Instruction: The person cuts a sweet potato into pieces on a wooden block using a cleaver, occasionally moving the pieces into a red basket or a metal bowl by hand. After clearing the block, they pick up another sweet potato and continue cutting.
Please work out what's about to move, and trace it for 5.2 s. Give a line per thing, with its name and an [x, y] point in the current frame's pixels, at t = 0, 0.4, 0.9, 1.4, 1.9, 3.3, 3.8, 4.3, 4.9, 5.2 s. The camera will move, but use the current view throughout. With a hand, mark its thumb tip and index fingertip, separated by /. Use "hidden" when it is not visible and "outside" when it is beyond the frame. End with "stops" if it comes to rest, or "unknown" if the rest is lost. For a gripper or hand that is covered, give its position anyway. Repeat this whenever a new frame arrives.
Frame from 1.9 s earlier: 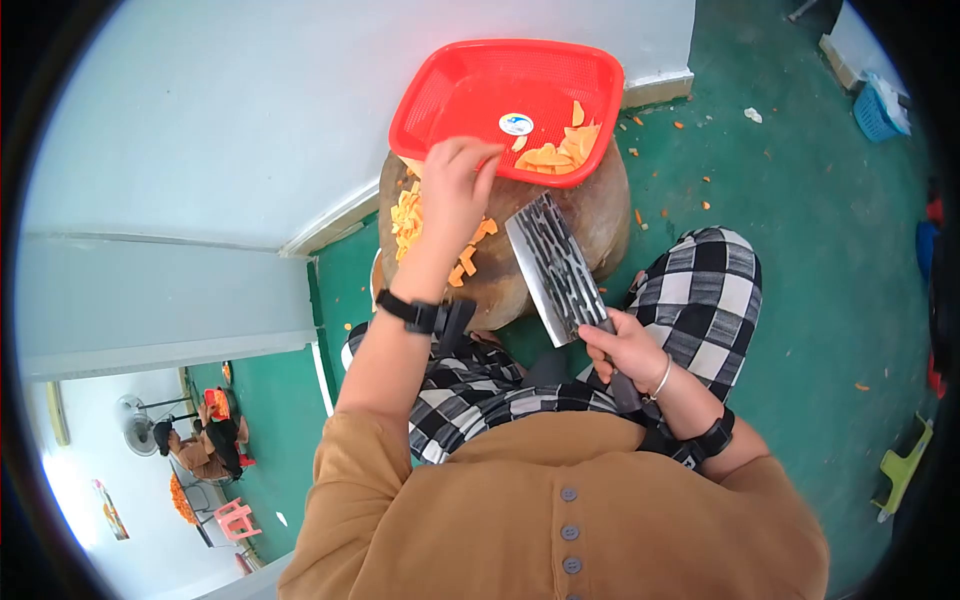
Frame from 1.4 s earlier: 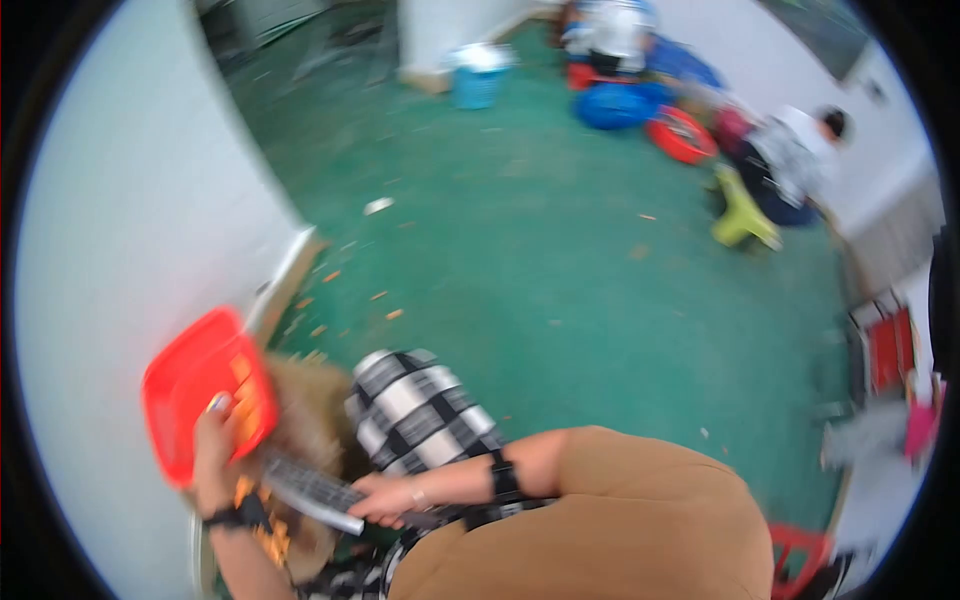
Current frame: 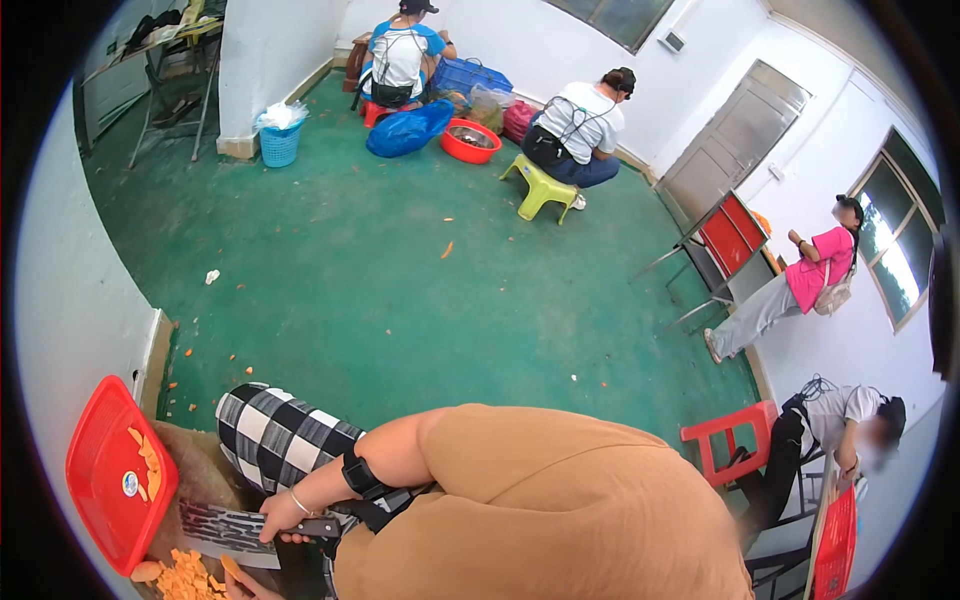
cleaver with patterned blade: [237, 534] [235, 533] [234, 535] [229, 538] [232, 538] [254, 581] [260, 585] [253, 597] [253, 599] outside
long sweet potato slice: [233, 568] [234, 567] [234, 568] [244, 589] [260, 594] stops
left hand: [231, 568]/[227, 558] [234, 569]/[228, 559] [238, 570]/[231, 563] [252, 597]/[245, 595] [274, 599]/outside [274, 598]/[268, 599] outside stops
right hand: [264, 540]/[268, 537] [263, 541]/[266, 537] [261, 540]/[271, 543] [257, 533]/[269, 532] [265, 533]/[276, 530] [274, 562]/[262, 561] [275, 562]/[263, 558] [262, 577]/[257, 569] stops

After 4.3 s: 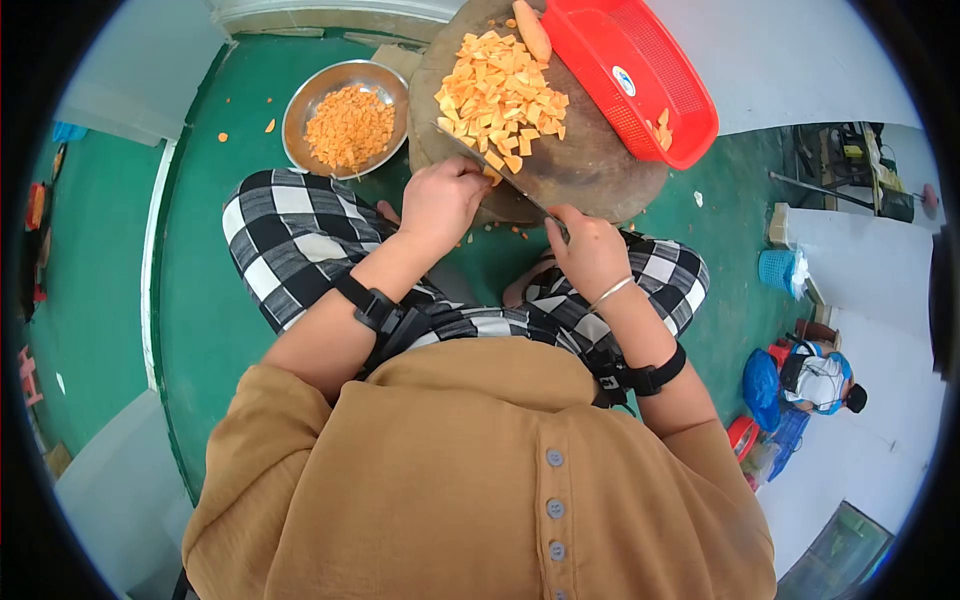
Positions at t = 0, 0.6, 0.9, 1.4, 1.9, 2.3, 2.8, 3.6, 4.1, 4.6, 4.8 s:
cleaver with patterned blade: [507, 181] [507, 181] [486, 168] [563, 145] [578, 156] [603, 195] [592, 174] [544, 179] [524, 190] [527, 208] [529, 184]
narrow sweet potato slice: hidden hidden hidden hidden hidden hidden [679, 123] [512, 200] [513, 198] [512, 213] [517, 208]
left hand: [483, 191]/[484, 183] [485, 192]/[487, 185] [486, 193]/[486, 188] [492, 195]/[493, 186] [575, 116]/[582, 106] [671, 124]/[667, 111] [675, 118]/[662, 107] [511, 213]/[511, 193] [512, 212]/[509, 201] stops
right hand: [551, 223]/[556, 218] [558, 230]/[562, 227] [541, 217]/[550, 217] [589, 226]/[588, 216] [587, 234]/[575, 232] [607, 234]/[593, 235] [594, 234]/[580, 230] [577, 253]/[576, 235] [572, 258]/[572, 238] [561, 246]/[568, 238] [572, 243]/[576, 232]

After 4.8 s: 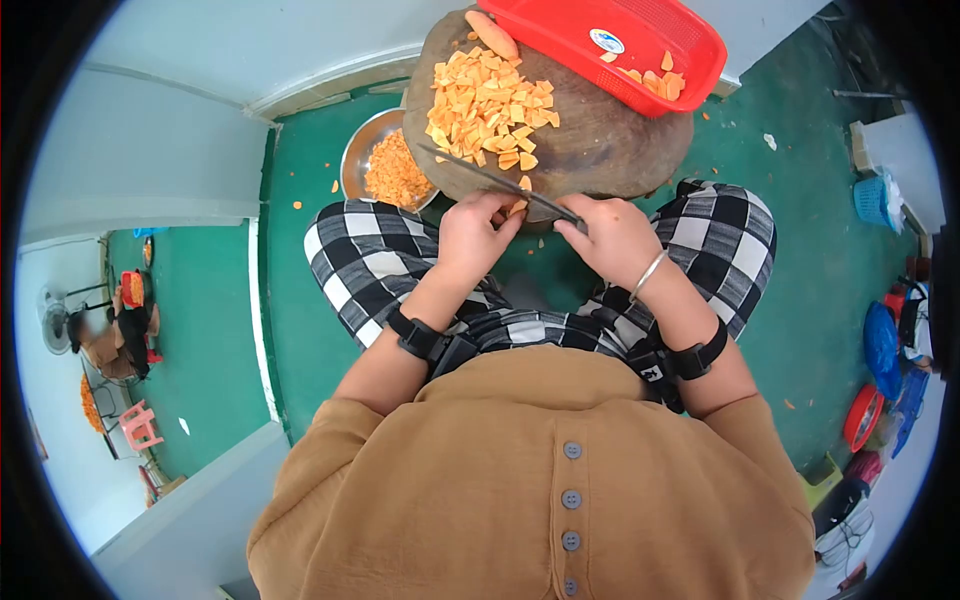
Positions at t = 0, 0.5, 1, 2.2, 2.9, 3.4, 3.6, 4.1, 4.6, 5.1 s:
cleaver with patterned blade: [502, 184] [550, 131] [573, 123] [583, 134] [559, 141] [515, 194] [506, 210] [498, 182] [488, 187] [475, 199]
narrow sweet potato slice: [516, 207] [521, 183] hidden hidden hidden hidden hidden hidden hidden hidden
oval sweet potato slice: hidden hidden hidden [665, 64] [566, 9] [485, 228] [506, 210] [498, 200] stops
left hand: [518, 217]/[514, 203] [523, 186]/[521, 168] [482, 126]/[484, 99] [660, 67]/[661, 57] [565, 4]/outside [471, 226]/[471, 220] [496, 212]/[491, 204] [493, 210]/[489, 199] [497, 220]/[488, 207] [493, 217]/[491, 211]
right hand: [563, 227]/[569, 215] [602, 201]/[603, 184] [615, 200]/[616, 185] [604, 192]/[601, 182] [597, 205]/[597, 193] [578, 239]/[576, 218] [574, 242]/[570, 219] [558, 232]/[558, 208] [544, 232]/[545, 208] [545, 233]/[543, 213]

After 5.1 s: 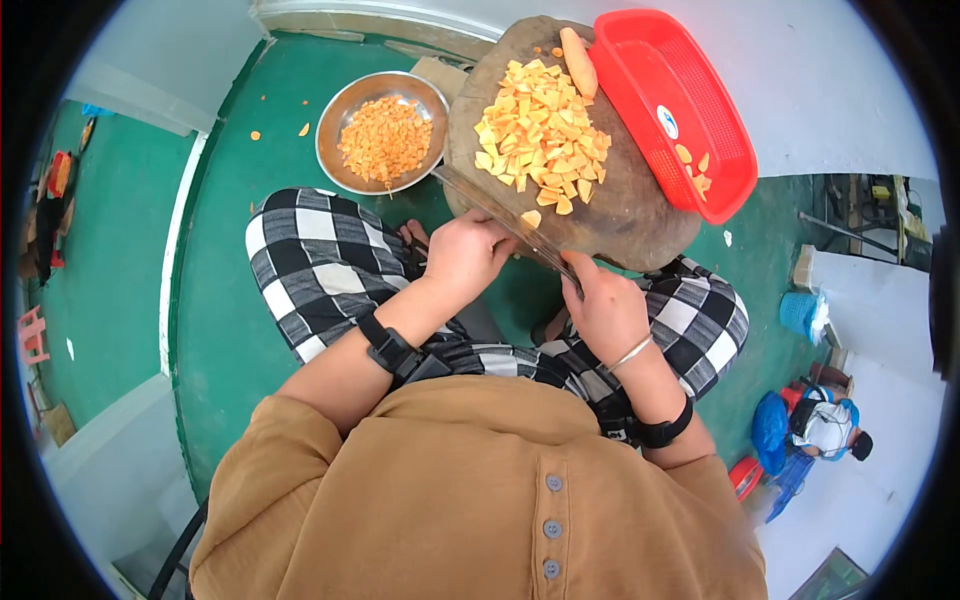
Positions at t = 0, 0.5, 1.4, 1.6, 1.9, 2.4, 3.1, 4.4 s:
cleaver with patterned blade: [504, 219] [523, 208] [532, 220] [612, 166] [653, 163] [662, 207] [681, 158] [561, 220]
sweet potato slice: hidden hidden hidden hidden hidden hidden [690, 163] [525, 223]
left hand: [511, 243]/[510, 236] [514, 239]/[513, 234] [524, 243]/[522, 236] [527, 225]/[528, 217] [555, 196]/[553, 188] [758, 173]/[760, 163] [694, 160]/[692, 147] [513, 242]/[518, 225]
right hand: [567, 282]/[572, 262] [570, 269]/[571, 252] [576, 270]/[582, 257] [632, 253]/[632, 236] [658, 253]/[656, 237] [657, 261]/[647, 251] [656, 246]/[643, 233] [595, 306]/[599, 284]

